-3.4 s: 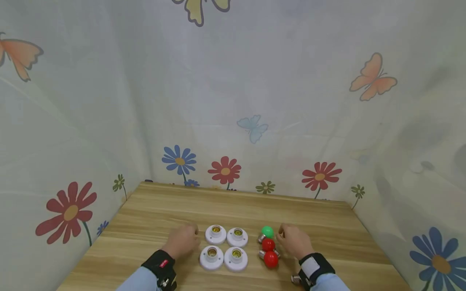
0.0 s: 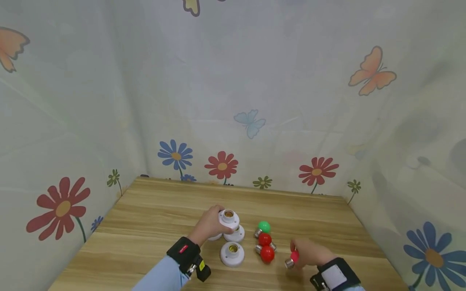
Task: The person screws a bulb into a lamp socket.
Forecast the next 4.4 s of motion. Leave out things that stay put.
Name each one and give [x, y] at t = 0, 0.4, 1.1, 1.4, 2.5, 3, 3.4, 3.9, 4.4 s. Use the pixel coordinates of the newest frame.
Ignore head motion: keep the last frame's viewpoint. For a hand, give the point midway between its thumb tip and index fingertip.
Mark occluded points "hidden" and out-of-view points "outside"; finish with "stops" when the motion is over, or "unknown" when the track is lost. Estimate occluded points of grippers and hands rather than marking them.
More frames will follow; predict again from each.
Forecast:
white lamp socket: [229, 219] [236, 222] stops
pink light bulb: [293, 259] [261, 199] [240, 209] stops
left hand: [233, 218] [240, 220] stops
right hand: [294, 255] [259, 197] [240, 207] stops

